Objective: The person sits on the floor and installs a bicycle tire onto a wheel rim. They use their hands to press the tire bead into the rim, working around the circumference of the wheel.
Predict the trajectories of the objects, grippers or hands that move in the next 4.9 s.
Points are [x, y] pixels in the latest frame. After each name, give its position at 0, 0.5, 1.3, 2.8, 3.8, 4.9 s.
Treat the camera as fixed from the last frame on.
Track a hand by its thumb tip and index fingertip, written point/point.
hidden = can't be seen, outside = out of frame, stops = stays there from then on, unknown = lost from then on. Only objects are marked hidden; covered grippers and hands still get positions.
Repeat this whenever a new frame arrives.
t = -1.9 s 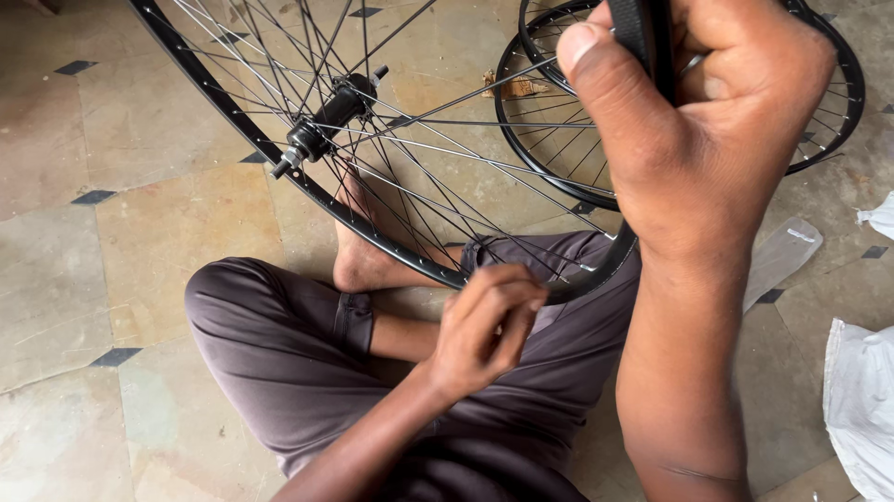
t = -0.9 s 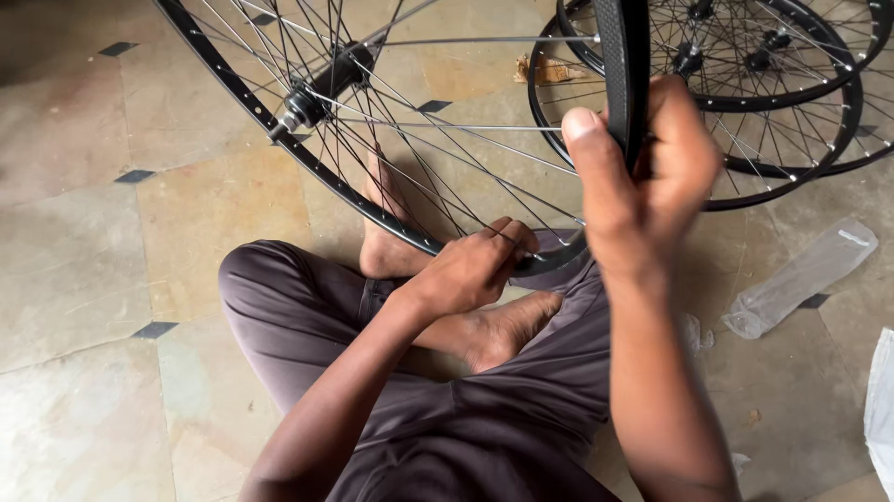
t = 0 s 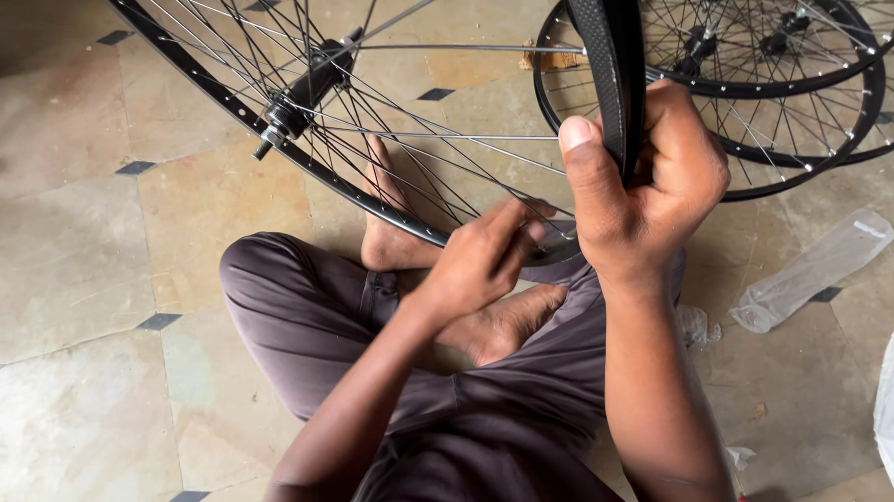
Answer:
black spoked bicycle wheel: [313, 86] [312, 86] [348, 90] [348, 89] [334, 71] [332, 71]
left hand: [534, 245]/[538, 224] [541, 244]/[544, 228] [544, 274]/[540, 243] [564, 255]/[580, 228] [509, 254]/[526, 219] [488, 258]/[513, 228]
right hand: [579, 121]/[604, 154] [566, 116]/[598, 136] outside/[625, 72] [605, 11]/[615, 55] [577, 74]/[597, 107] [557, 15]/[573, 48]

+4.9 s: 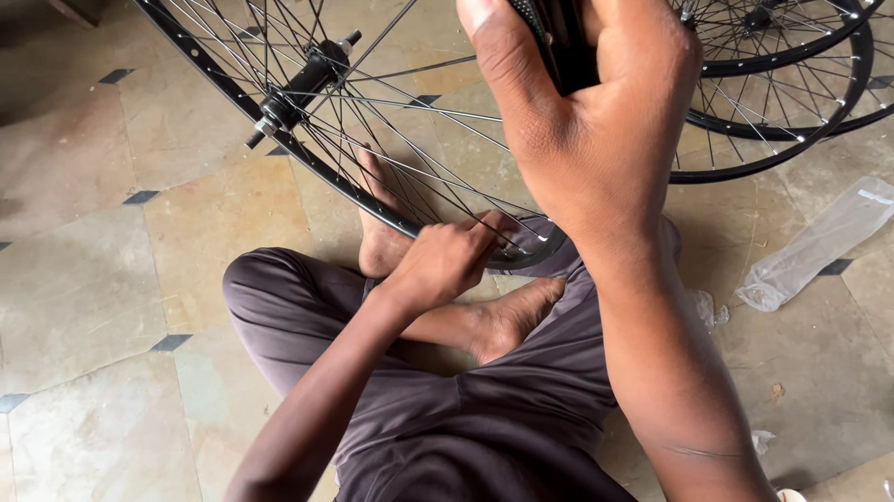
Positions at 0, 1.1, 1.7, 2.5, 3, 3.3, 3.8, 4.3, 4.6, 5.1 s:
left hand: [482, 254]/[504, 222] [516, 240]/[510, 231] [509, 244]/[508, 230] [494, 234]/[493, 220] [498, 250]/[511, 236] [514, 239]/[525, 196] [511, 232]/[506, 209] [522, 224]/[521, 201] [520, 225]/[519, 184] [509, 227]/[507, 202]
right hand: [500, 8]/[524, 38] [501, 21]/[522, 34] [495, 37]/[520, 42] [530, 85]/[556, 99] [542, 95]/[565, 115] [535, 109]/[563, 123] [521, 115]/[554, 122] [522, 110]/[557, 119] [532, 114]/[562, 124] [526, 118]/[556, 133]

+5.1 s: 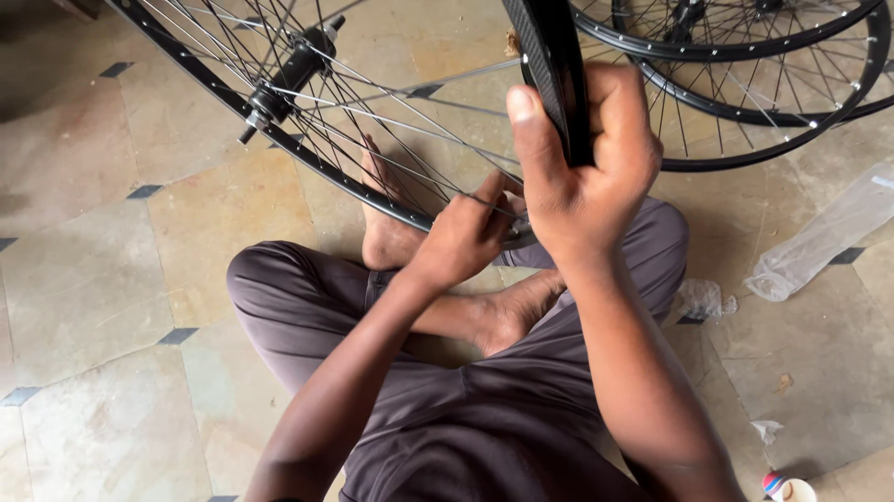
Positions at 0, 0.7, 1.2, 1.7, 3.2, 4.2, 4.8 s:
black spoked bicycle wheel: [295, 74] [300, 81] [281, 82] [287, 73] [275, 79] stops
left hand: [511, 215]/[509, 191] [512, 222]/[518, 206] [478, 242]/[494, 223] [466, 236]/[472, 215] [504, 223]/[490, 185] [488, 221]/[482, 196] [484, 235]/[477, 218]
right hand: [526, 103]/[557, 118] outside/[505, 41] [477, 51]/[509, 46] [495, 64]/[521, 47] [493, 77]/[533, 35] [489, 82]/[529, 35] [480, 91]/[525, 59]

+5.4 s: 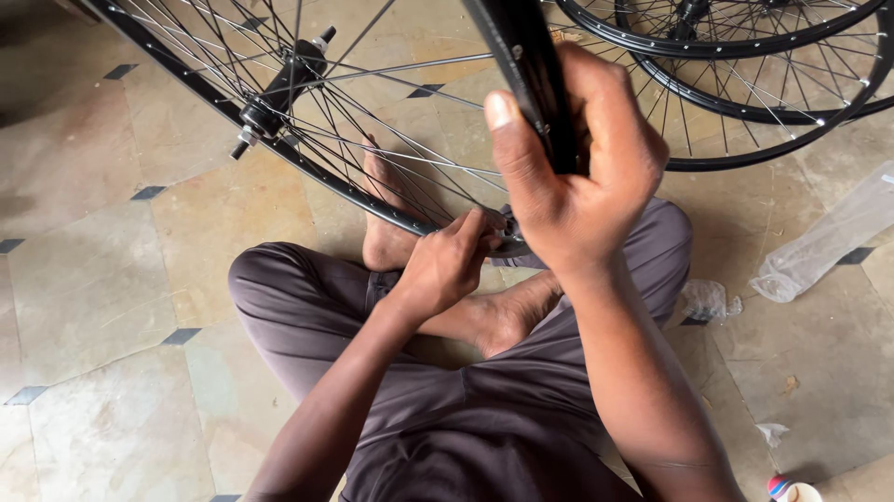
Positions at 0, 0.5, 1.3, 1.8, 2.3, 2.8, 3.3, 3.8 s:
left hand: [492, 244]/[489, 230] [509, 239]/[519, 211] [520, 233]/[514, 216] [511, 229]/[505, 191] [517, 234]/[515, 199] [510, 228]/[506, 203] [508, 235]/[509, 207] [503, 221]/[520, 194]
right hand: [501, 103]/[541, 74] [513, 91]/[546, 69] [521, 108]/[557, 86] [516, 108]/[551, 82] [511, 108]/[550, 86] [513, 112]/[551, 89] [506, 118]/[550, 103] unknown

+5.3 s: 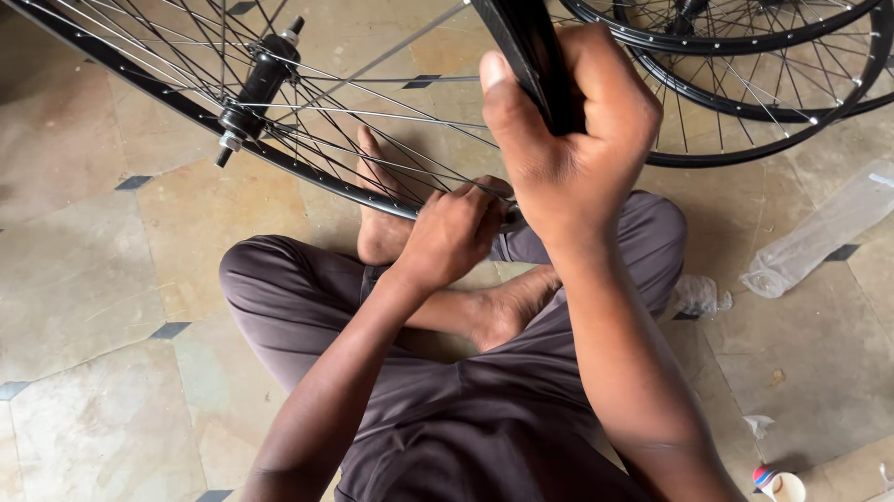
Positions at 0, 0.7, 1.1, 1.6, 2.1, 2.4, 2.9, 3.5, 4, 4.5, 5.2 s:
black spoked bicycle wheel: [261, 86] [273, 60] [274, 57] [275, 54] [279, 56] [284, 54] [281, 56] [277, 55] [283, 53] [294, 54] [290, 60]
left hand: [498, 212]/[493, 203] [483, 208]/[487, 197] [485, 205]/[483, 195] [481, 208]/[477, 205] [481, 218]/[493, 202] [518, 193]/[534, 178] [522, 196]/[529, 180] [514, 193]/[527, 166] [516, 202]/[525, 182] [514, 220]/[520, 200] [557, 183]/[557, 161]
right hand: [495, 63]/[525, 98] [472, 15]/[499, 47] [468, 14]/[489, 37] [464, 15]/[489, 33] [493, 20]/[524, 67] [511, 24]/[531, 64] [519, 25]/[543, 73] [518, 28]/[542, 70] [541, 43]/[562, 86] [563, 54]/[579, 89] [569, 55]/[585, 92]

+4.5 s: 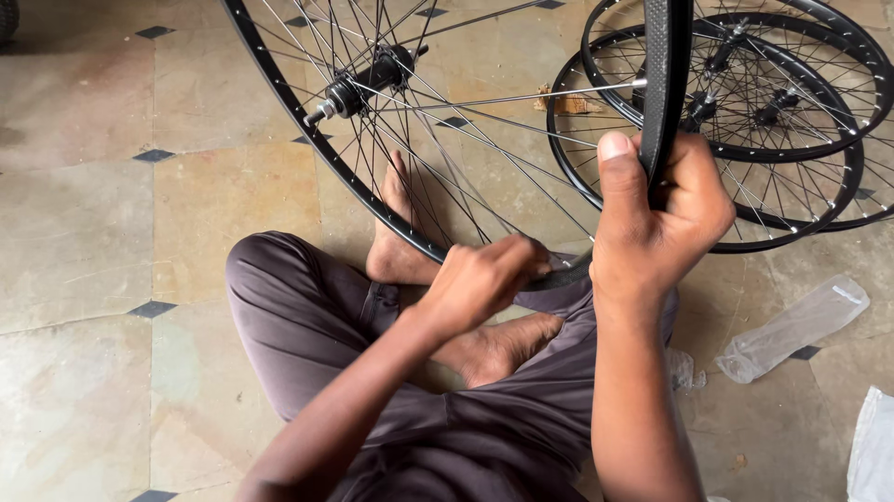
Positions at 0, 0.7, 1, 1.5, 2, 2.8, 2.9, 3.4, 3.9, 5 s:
left hand: [530, 271]/[540, 254] [579, 245]/[582, 225] [574, 250]/[574, 236] [572, 259]/[583, 224] [548, 279]/[559, 232] [498, 261]/[497, 242] [492, 263]/[496, 239] [489, 261]/[488, 245] [501, 262]/[508, 242] [530, 253]/[550, 234]
right hand: [617, 137]/[623, 168] [623, 139]/[628, 172] [630, 151]/[631, 180] [637, 183]/[643, 204] outside [591, 35]/[618, 84] [588, 41]/[610, 85] [589, 21]/[607, 83] [599, 47]/[623, 80] [597, 34]/[621, 76]

